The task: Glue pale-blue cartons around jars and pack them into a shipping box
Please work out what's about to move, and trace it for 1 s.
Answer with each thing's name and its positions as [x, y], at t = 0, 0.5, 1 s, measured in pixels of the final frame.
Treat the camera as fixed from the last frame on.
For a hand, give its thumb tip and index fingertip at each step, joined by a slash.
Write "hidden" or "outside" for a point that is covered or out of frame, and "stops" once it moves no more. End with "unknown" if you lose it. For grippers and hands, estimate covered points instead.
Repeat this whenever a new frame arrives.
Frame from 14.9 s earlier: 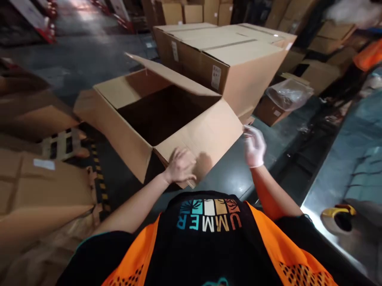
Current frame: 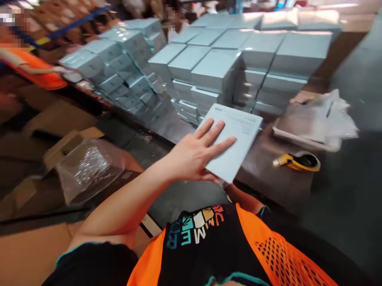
stack of pale-blue cartons: [230, 145] [73, 245] hidden
left hand: [219, 179]/[233, 138] outside unknown

